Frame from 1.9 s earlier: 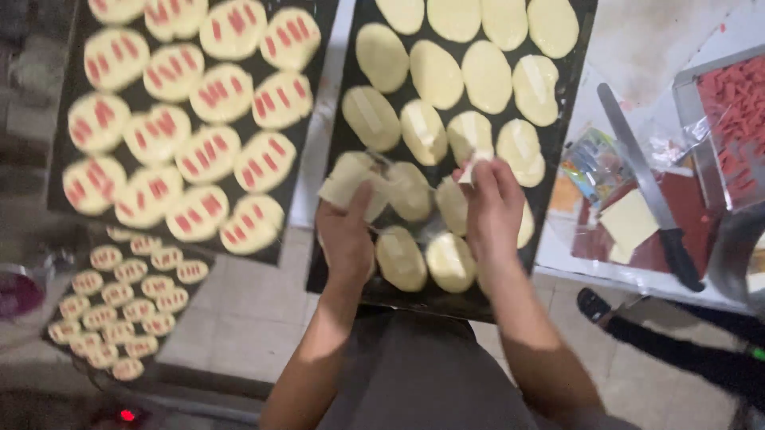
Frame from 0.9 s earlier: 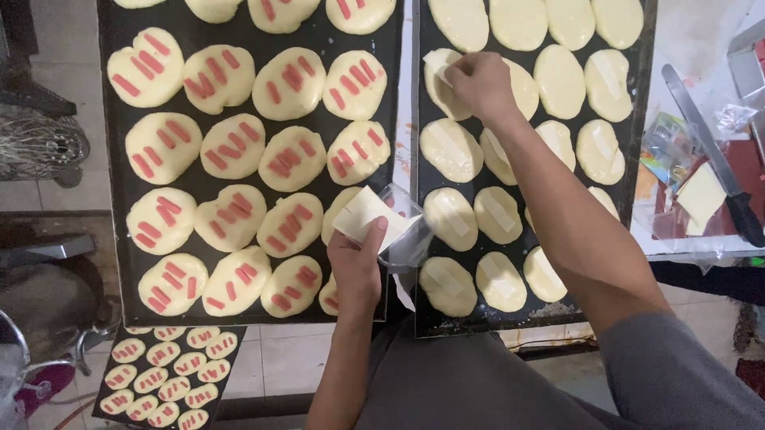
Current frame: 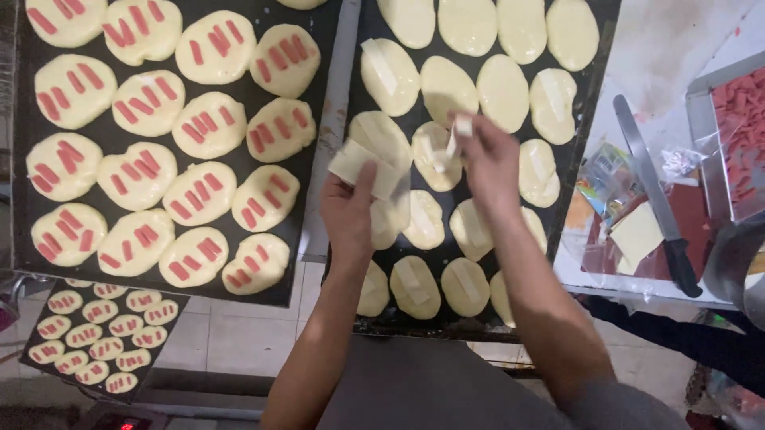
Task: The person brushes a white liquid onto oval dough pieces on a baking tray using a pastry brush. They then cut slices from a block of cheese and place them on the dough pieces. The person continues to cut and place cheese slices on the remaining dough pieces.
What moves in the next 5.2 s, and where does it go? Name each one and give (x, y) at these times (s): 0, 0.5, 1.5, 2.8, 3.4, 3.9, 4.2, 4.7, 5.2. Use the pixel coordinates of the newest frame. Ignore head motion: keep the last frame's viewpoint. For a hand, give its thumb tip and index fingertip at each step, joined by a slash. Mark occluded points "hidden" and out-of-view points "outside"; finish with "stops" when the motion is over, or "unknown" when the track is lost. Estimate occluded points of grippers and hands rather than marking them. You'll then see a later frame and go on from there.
cheese slice in clear wrapper: (368, 171) (358, 194) (441, 203) (410, 191) (493, 220) (633, 175) hidden hidden hidden
thin cheese strip: (454, 140) (443, 77) (445, 88) stops
thin cheese strip: hidden hidden (451, 181) (500, 88) stops
thin cheese strip: hidden hidden hidden hidden (532, 216) (659, 247) (501, 154) outside (449, 36)
left hand: (373, 160)/(369, 163) (353, 183)/(348, 174) (438, 203)/(436, 202) (393, 194)/(395, 180) (484, 211)/(482, 218) (620, 214)/(611, 197) (493, 139)/(486, 124) outside outside
right hand: (458, 127)/(448, 125) (442, 67)/(446, 72) (459, 196)/(460, 186) (520, 88)/(530, 87) (565, 216)/(548, 210) (647, 254)/(660, 242) (516, 168)/(516, 149) (415, 4)/(414, 3) (470, 79)/(462, 83)

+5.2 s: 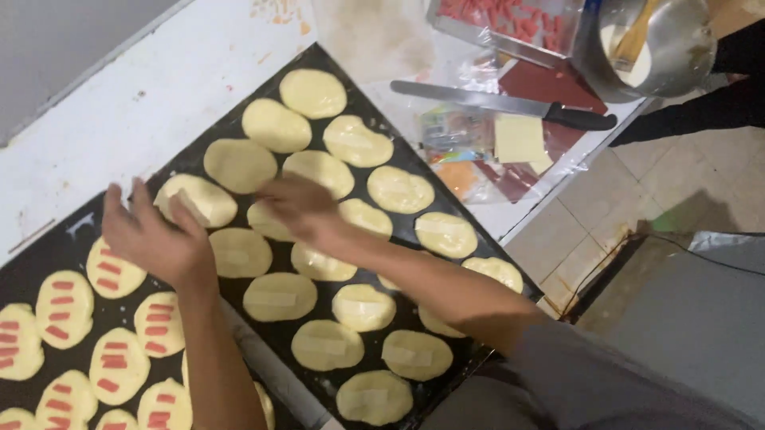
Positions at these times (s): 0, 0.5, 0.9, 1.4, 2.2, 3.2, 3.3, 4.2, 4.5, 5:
cheese slice in clear wrapper: (519, 139) (519, 139) (523, 125) (563, 187) (522, 372) outside outside outside (491, 403) (568, 373)
left hand: (173, 196)/(143, 179) (510, 169)/(499, 158) (508, 141)/(495, 143) (561, 173)/(543, 186) (494, 382)/(482, 362) outside outside outside outside outside
right hand: (274, 199)/(275, 203) (560, 120)/(558, 97) (559, 110)/(560, 85) (565, 172)/(549, 182) (522, 356)/(504, 353) outside outside outside (489, 341)/(478, 310) (562, 347)/(539, 333)

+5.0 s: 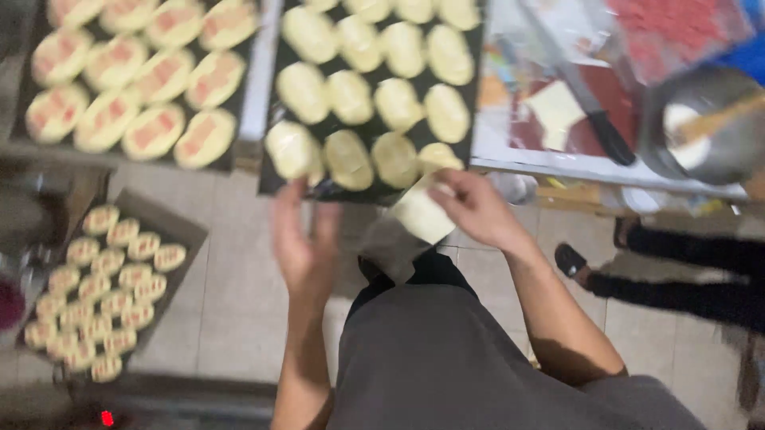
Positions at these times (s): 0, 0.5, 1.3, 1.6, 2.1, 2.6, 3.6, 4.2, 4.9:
cheese slice in clear wrapper: (420, 216) (503, 155) (591, 64) (596, 62) (534, 94) (557, 80) (560, 82) (522, 105) (425, 104)
long black-handled knife: (576, 81) (565, 83) (565, 55) (563, 59) (570, 44) (549, 52) (554, 68) (581, 79) (575, 75)
left hand: (332, 222)/(318, 182) (504, 145)/(501, 146) (583, 55)/(585, 49) (590, 54)/(592, 48) (515, 100)/(517, 89) (535, 86)/(541, 74) (554, 90)/(554, 76) (519, 115)/(515, 105) (443, 96)/(429, 99)
right hand: (433, 192)/(428, 181) (599, 147)/(615, 129) (612, 126)/(597, 147) (609, 128)/(596, 150) (626, 118)/(608, 149) (606, 121)/(592, 151) (621, 139)/(608, 165) (617, 138)/(604, 155) (497, 97)/(487, 94)

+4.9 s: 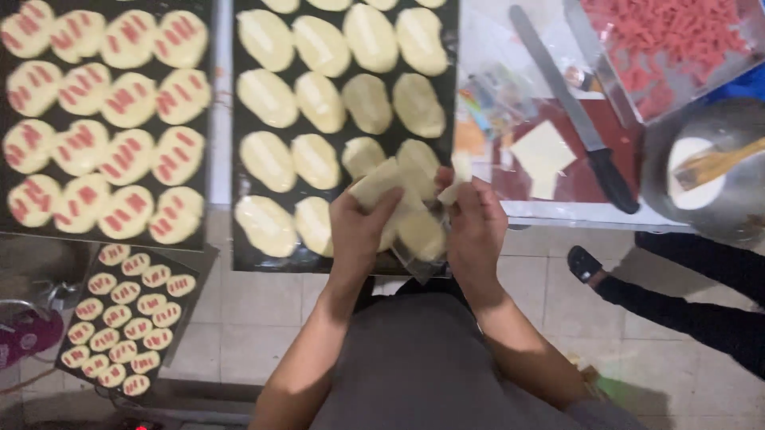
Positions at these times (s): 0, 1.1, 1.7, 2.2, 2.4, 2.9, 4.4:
cheese slice in clear wrapper: (385, 195) (189, 146) (241, 100) (237, 89) (239, 96) (243, 120) (296, 109)
thin cheese strip: (457, 179) outside outside outside outside outside hidden
thin cheese strip: hidden hidden (249, 68) outside outside outside hidden
left hand: (402, 190)/(392, 184) (184, 138)/(199, 141) (242, 79)/(247, 88) (231, 81)/(234, 84) (233, 89)/(238, 89) (250, 117)/(247, 110) (285, 116)/(283, 105)
right hand: (465, 181)/(455, 178) outside (254, 87)/(263, 76) outside outside (236, 120)/(247, 101) unknown

